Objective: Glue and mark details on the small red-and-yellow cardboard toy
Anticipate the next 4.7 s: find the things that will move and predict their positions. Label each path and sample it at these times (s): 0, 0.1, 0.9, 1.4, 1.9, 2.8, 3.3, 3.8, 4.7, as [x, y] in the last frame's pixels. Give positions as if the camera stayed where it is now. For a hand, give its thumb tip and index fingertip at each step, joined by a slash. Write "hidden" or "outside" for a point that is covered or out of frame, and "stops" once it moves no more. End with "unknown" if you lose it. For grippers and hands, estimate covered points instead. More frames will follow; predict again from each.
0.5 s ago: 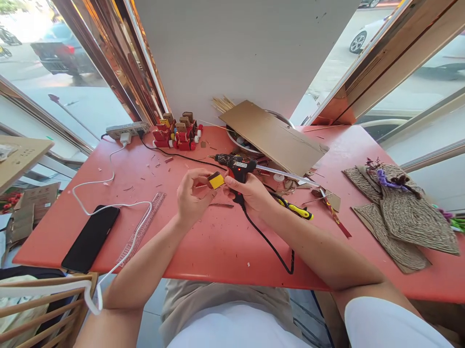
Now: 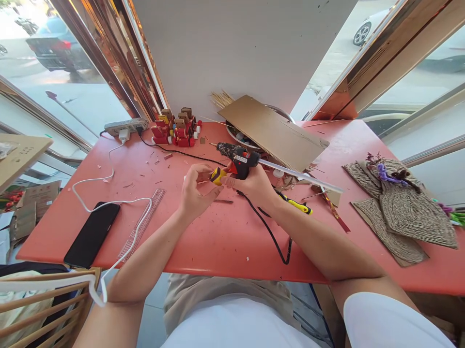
black hot glue gun: [240, 159] [242, 158] [226, 171] [225, 171] [224, 172] [223, 172] [224, 174] [225, 175] [221, 184]
small yellow cardboard piece: [217, 176] [220, 176] [181, 157] [191, 161] [195, 164] [196, 165] [197, 164] [198, 165] [202, 168]
left hand: [222, 183]/[211, 173] [220, 181]/[213, 169] [180, 156]/[178, 154] [194, 160]/[188, 159] [200, 163]/[193, 162] [198, 165]/[193, 162] [197, 165]/[194, 162] [198, 165]/[196, 163] [199, 170]/[200, 166]
right hand: [211, 180]/[228, 170] [212, 180]/[229, 171] [209, 177]/[224, 187] [206, 176]/[222, 187] [203, 180]/[225, 190] [203, 181]/[227, 187] [206, 178]/[225, 189] [212, 179]/[222, 190] [224, 187]/[224, 187]

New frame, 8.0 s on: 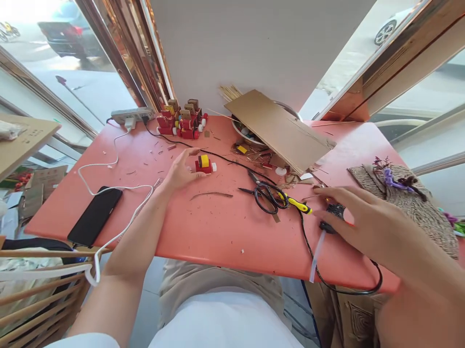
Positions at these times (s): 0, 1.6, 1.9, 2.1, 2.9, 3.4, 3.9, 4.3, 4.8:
black hot glue gun: [333, 216] [318, 212] stops
small yellow cardboard piece: [204, 160] [200, 156] [201, 157] [203, 155] [201, 154] [197, 152] stops
red cardboard toy body with white wheels: [205, 168] [203, 165] [204, 166] [206, 164] [202, 162] [197, 162] [195, 161] stops
black marker pen: hidden hidden hidden hidden [241, 172] [222, 113] [215, 166] [214, 169] [213, 170]
left hand: [204, 173]/[199, 151] [205, 169]/[198, 160] [207, 171]/[200, 160] [206, 170]/[201, 159] [201, 167]/[203, 146] stops

